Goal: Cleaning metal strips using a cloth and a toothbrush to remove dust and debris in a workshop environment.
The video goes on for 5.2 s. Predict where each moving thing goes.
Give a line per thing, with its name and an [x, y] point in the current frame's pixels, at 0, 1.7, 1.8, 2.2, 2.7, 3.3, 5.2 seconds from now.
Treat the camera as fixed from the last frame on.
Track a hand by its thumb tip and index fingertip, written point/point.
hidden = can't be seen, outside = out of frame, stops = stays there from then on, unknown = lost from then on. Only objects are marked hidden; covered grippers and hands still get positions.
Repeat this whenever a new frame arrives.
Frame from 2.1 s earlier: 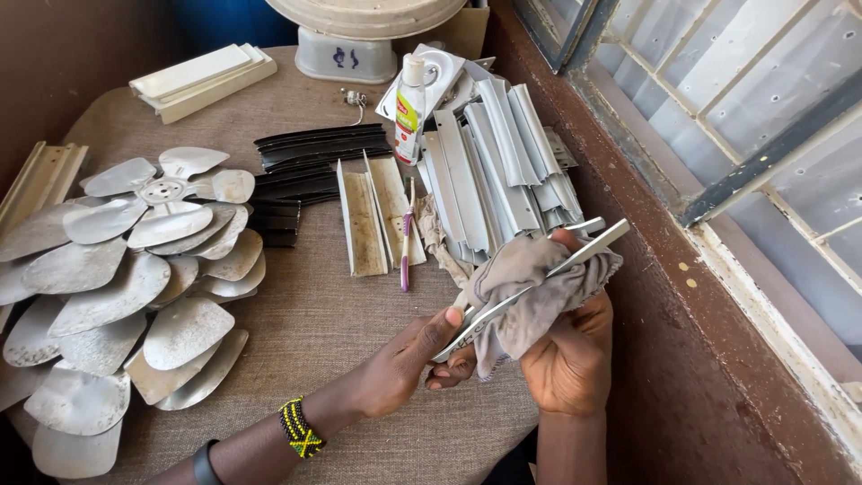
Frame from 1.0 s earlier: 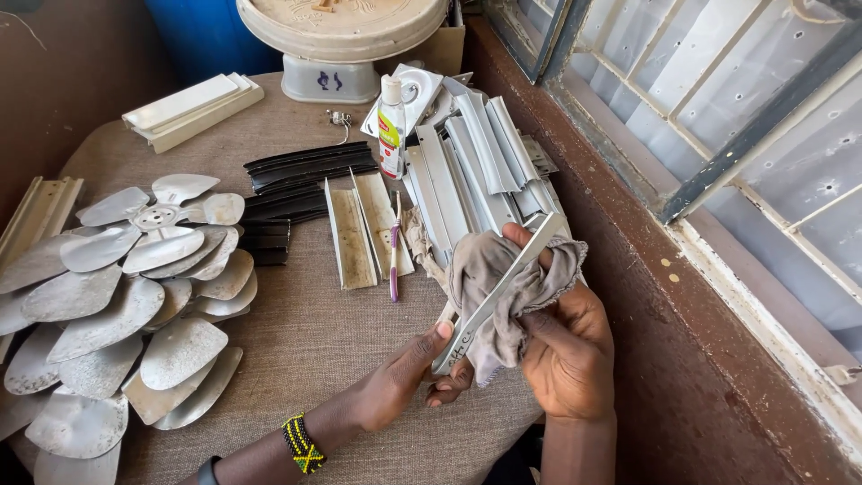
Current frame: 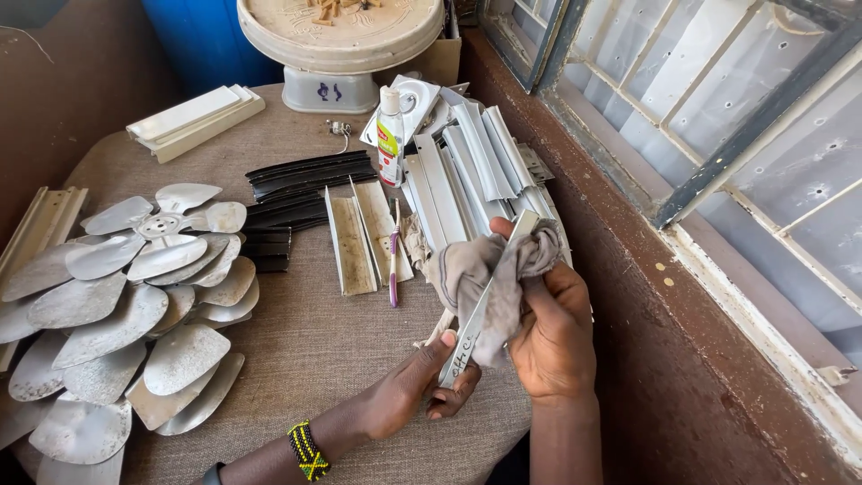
metal tongs: [488, 296] [410, 250] [415, 247] [444, 258] [508, 282] [305, 139] [268, 123]
grey cloth: [496, 283] [575, 317] [518, 313] [533, 359] [510, 394] [480, 405] hidden
left hand: [452, 331]/[459, 387] [420, 301]/[472, 334] [419, 296]/[484, 321] [449, 336]/[494, 308] [449, 337]/[475, 303] [215, 152]/[229, 175] [337, 121]/[336, 124]
right hand: [522, 267]/[507, 245] [588, 308]/[604, 280] [530, 326]/[534, 284] [519, 367]/[514, 322] [503, 389]/[484, 372] [472, 400]/[465, 367] unknown

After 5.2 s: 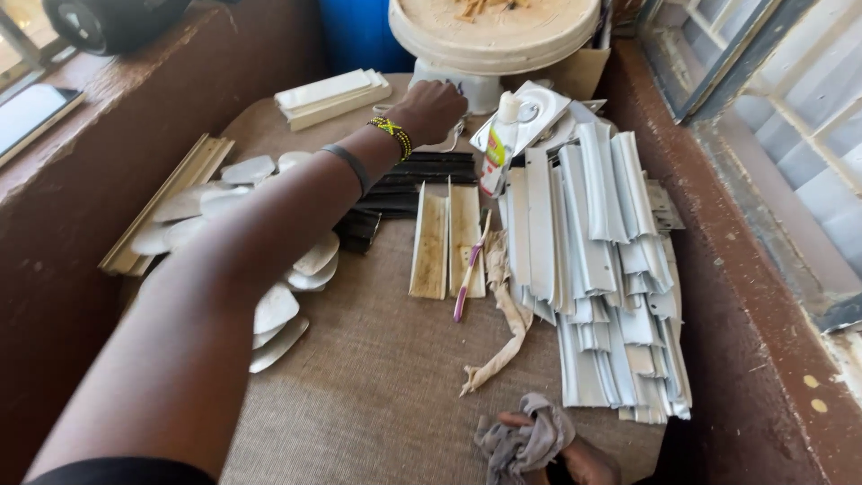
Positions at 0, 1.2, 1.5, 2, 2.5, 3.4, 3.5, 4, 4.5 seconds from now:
grey cloth: hidden [498, 453] [505, 445] [494, 402] [459, 375] [472, 389] [473, 391] [465, 387] [465, 383]
cream metal channel strip: [430, 242] [428, 230] [395, 279] [380, 331] [369, 302] [303, 292] stops
clear bottle with white cap and red-green label: [500, 144] [500, 144] [500, 144] [500, 144] [500, 144] [500, 144] [500, 144] [481, 121] [521, 340]
left hand: [448, 117]/[446, 120] [399, 218]/[441, 221] [399, 246]/[451, 275] [397, 298]/[390, 305] [404, 310]/[402, 274] [451, 325]/[444, 323] [451, 325]/[441, 324] [444, 324]/[429, 316] [442, 318]/[426, 338]

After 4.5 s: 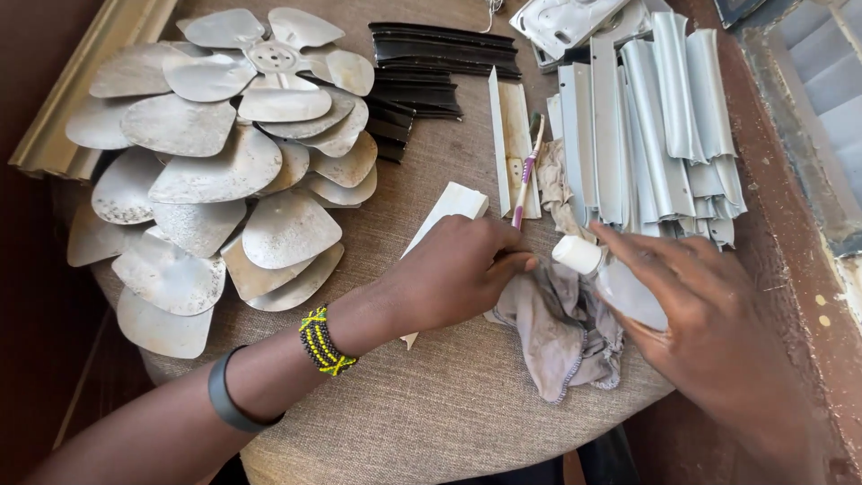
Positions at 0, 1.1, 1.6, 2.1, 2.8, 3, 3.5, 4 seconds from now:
grey cloth: [563, 330] [548, 301] [546, 291] [542, 303] [545, 302] [547, 299] [578, 291] [540, 264]
clear bottle with white cap and red-green label: [622, 283] [622, 250] [692, 199] [569, 7] [571, 26] [578, 30] stops
left hand: [532, 258]/[506, 279] [531, 226]/[493, 259] [538, 215]/[509, 255] [535, 226]/[495, 258] [533, 225]/[492, 255] [533, 222]/[499, 260] [529, 216]/[521, 240] [529, 234]/[509, 268]
right hand: [608, 316]/[597, 228] [652, 271]/[606, 191] [674, 207]/[684, 131] [543, 8]/outside [549, 10]/outside [607, 5]/outside [573, 290]/[591, 243] [544, 290]/[551, 223]

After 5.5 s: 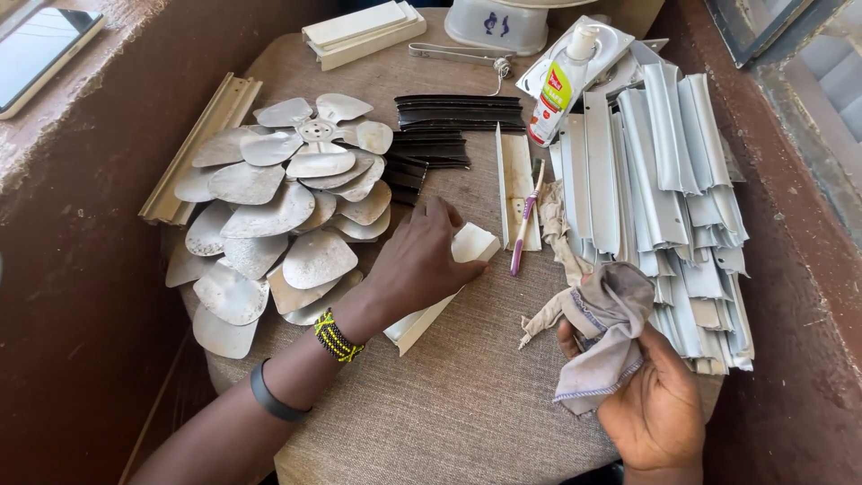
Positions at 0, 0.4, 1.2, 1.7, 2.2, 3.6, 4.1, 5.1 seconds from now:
grey cloth: [603, 334] [603, 338] [606, 325] [487, 294] [498, 257] [494, 275] [476, 330] [484, 412]
cream metal channel strip: [442, 287] [440, 289] [484, 319] [462, 316] [466, 323] [460, 346] [465, 323] [469, 325]
left hand: [483, 270]/[458, 229] [486, 271]/[463, 226] [503, 229]/[558, 225] [483, 219]/[544, 234] [479, 214]/[551, 233] [484, 224]/[549, 265] [478, 219]/[542, 258] [477, 220]/[537, 263]
right hand: [642, 319]/[618, 283] [639, 323]/[616, 292] [642, 319]/[631, 283] [487, 342]/[492, 281] [469, 325]/[480, 266] [484, 340]/[482, 278] [485, 385]/[474, 326] [466, 472]/[446, 406]

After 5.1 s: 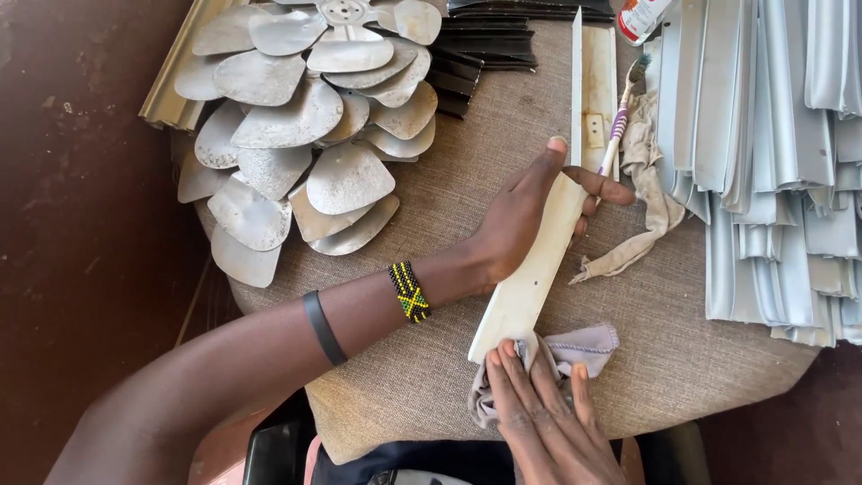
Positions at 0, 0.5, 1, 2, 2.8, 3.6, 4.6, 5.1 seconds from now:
grey cloth: [536, 366] [539, 339] [606, 339] [515, 339] [526, 291] [511, 297] [515, 444] [556, 307]
cream metal channel strip: [531, 269] [533, 270] [559, 243] [541, 232] [555, 223] [556, 229] [547, 236] [543, 236]
left hand: [552, 136]/[621, 197] [556, 135]/[621, 196] [570, 98]/[643, 146] [539, 105]/[601, 147] [545, 103]/[610, 149] [542, 101]/[609, 146] [537, 96]/[607, 153] [537, 100]/[601, 148]
right hand: [510, 426]/[493, 357] [543, 408]/[503, 332] [643, 372]/[629, 286] [506, 381]/[513, 325] [485, 357]/[522, 285] [453, 356]/[509, 276] [571, 451]/[531, 415] [554, 397]/[544, 325]

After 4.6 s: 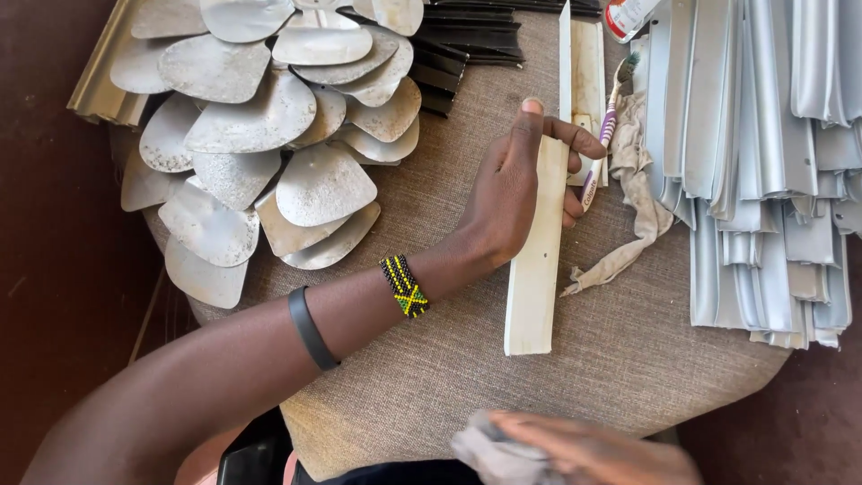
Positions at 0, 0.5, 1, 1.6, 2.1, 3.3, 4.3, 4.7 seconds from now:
grey cloth: [501, 451] [549, 323] [517, 311] [528, 313] [564, 335] [644, 334] [565, 276] [563, 285]
left hand: [529, 100]/[598, 159] [528, 103]/[591, 154] [553, 101]/[615, 160] [565, 104]/[625, 163] [550, 106]/[611, 156] [548, 99]/[612, 160] [562, 101]/[626, 158] [564, 104]/[625, 158]
right hand: [557, 456]/[516, 420] [550, 420]/[536, 341] [545, 358]/[511, 334] [535, 365]/[520, 346] [561, 382]/[542, 353] [646, 341]/[666, 318] [589, 294]/[581, 271] [595, 311]/[564, 280]

